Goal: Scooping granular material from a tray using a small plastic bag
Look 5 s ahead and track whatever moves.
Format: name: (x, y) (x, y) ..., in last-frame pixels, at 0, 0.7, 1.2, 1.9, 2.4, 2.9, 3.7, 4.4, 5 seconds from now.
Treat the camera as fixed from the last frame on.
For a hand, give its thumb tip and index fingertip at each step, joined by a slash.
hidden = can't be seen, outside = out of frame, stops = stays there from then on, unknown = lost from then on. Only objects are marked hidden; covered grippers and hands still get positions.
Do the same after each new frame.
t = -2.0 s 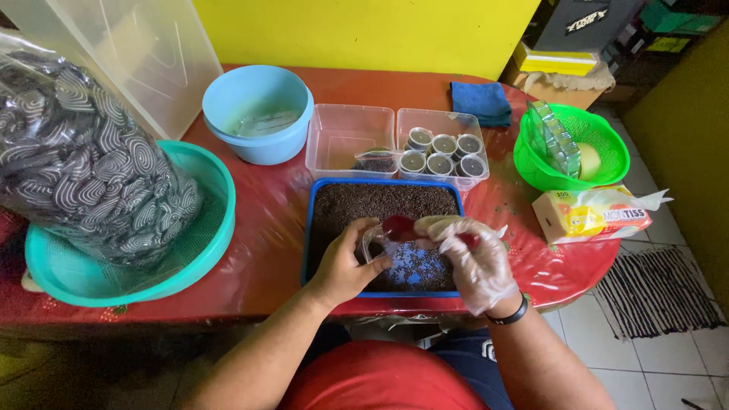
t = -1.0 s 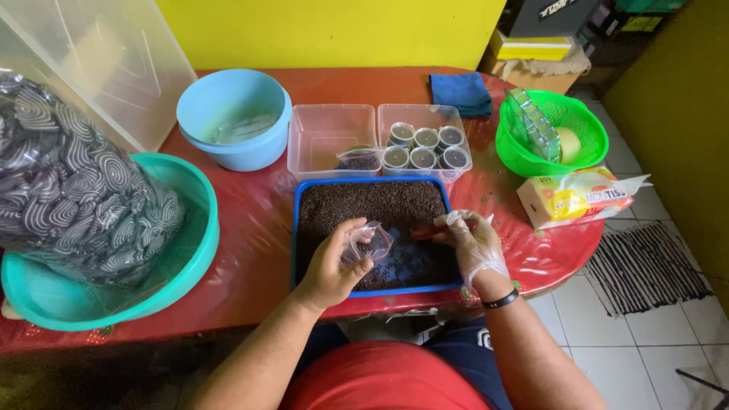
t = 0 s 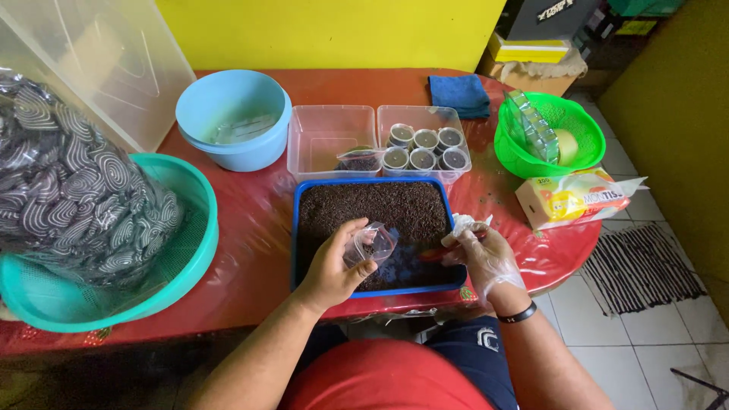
red plastic spoon: (439, 253) (443, 243) (431, 220) (437, 248) (439, 229) (430, 228) (435, 231) (432, 236) (421, 250)
right hand: (459, 231)/(462, 233) (462, 227)/(461, 226) (460, 213)/(455, 213) (459, 231)/(461, 232) (465, 218)/(462, 217) (466, 212)/(458, 214) (459, 215)/(454, 217) (463, 217)/(451, 221) (425, 235)/(426, 236)

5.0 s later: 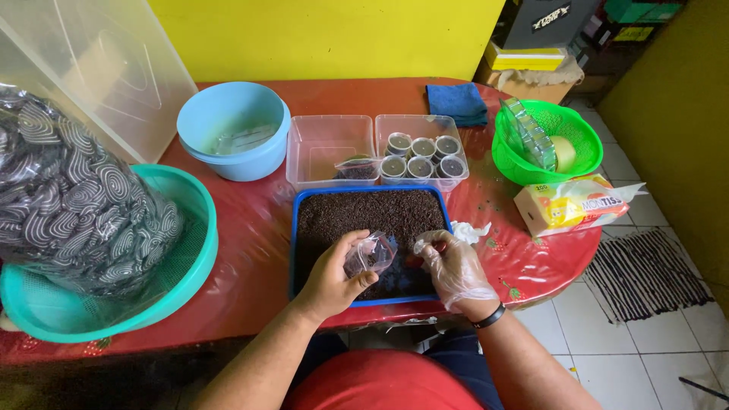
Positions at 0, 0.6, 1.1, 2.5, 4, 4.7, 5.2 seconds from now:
red plastic spoon: (419, 257) (424, 244) (410, 231) (406, 231) (428, 239) (439, 254) (435, 247)
right hand: (423, 242)/(424, 243) (438, 231)/(434, 233) (429, 222)/(422, 226) (421, 236)/(415, 238) (451, 234)/(447, 233) (458, 246)/(459, 247) (456, 239)/(455, 239)

